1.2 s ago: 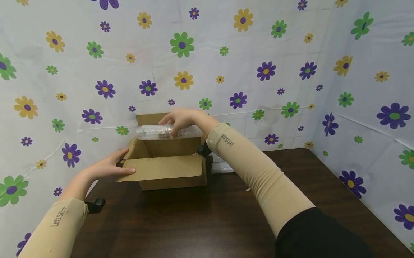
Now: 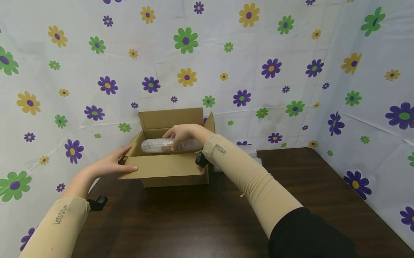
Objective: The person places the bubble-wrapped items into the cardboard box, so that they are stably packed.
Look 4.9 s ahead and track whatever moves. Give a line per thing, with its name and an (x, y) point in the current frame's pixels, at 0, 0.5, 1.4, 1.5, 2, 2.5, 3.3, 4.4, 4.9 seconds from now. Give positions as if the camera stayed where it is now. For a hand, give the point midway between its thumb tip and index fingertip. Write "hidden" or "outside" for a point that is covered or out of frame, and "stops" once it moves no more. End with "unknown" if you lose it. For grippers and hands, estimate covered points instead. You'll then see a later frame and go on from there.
long slim bubble-wrapped item: (219, 169) (219, 169) (219, 169) (219, 169) (219, 169) (219, 169) (219, 169) (238, 166) (238, 167)
right hand: (165, 144) (167, 144) (195, 115) (202, 112) (225, 126) (229, 151) (231, 162) (231, 168) (231, 168)

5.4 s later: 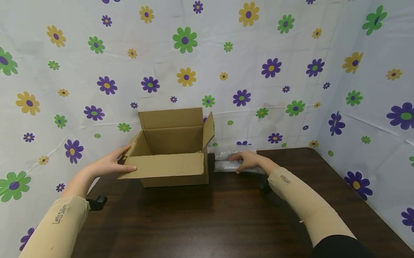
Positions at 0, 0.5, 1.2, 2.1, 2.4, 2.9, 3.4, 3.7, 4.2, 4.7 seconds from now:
long slim bubble-wrapped item: (239, 166) (243, 158) (247, 148) (246, 118) (246, 110) (229, 105) (203, 110) (188, 113) (174, 125) (171, 129)
right hand: (233, 168) (236, 158) (240, 147) (241, 118) (239, 108) (221, 103) (195, 108) (180, 113) (166, 124) (164, 129)

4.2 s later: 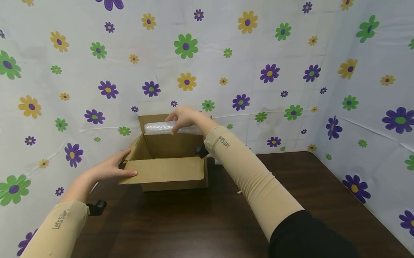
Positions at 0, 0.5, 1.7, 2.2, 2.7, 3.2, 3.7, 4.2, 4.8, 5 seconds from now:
long slim bubble-wrapped item: (175, 128) (172, 132) (173, 139) (181, 153) stops
right hand: (166, 128) (164, 132) (165, 139) (167, 137) (170, 136) (181, 125) (207, 116) (225, 130) (231, 146) (232, 148)

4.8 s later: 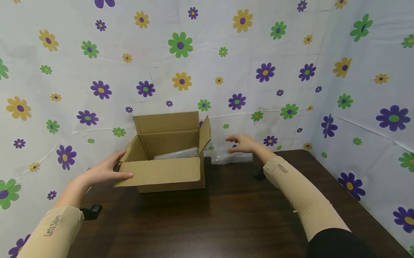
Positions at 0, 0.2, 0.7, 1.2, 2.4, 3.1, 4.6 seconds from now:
wide bubble-wrapped item: (232, 157) (232, 157) (232, 157) (226, 151) (226, 150) (226, 153) (224, 159)
right hand: (227, 146) (228, 148) (227, 151) (226, 152) (226, 155) (226, 156) (232, 151)

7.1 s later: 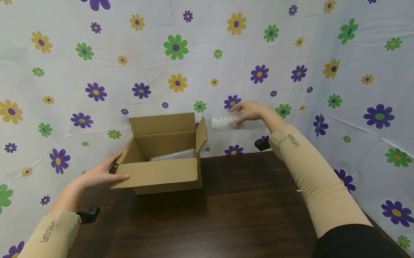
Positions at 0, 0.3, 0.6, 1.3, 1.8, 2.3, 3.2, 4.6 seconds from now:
wide bubble-wrapped item: (235, 122) (232, 114) (227, 111) (210, 112) (195, 116) (185, 119) (166, 124) (160, 144)
right hand: (232, 118) (228, 111) (224, 106) (205, 108) (191, 110) (181, 114) (162, 119) (156, 141)

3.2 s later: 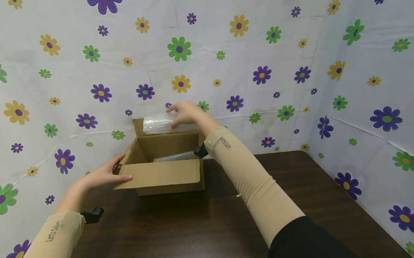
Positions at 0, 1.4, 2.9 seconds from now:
wide bubble-wrapped item: (169, 124) (163, 144) (171, 155)
right hand: (165, 119) (159, 141) (167, 140)

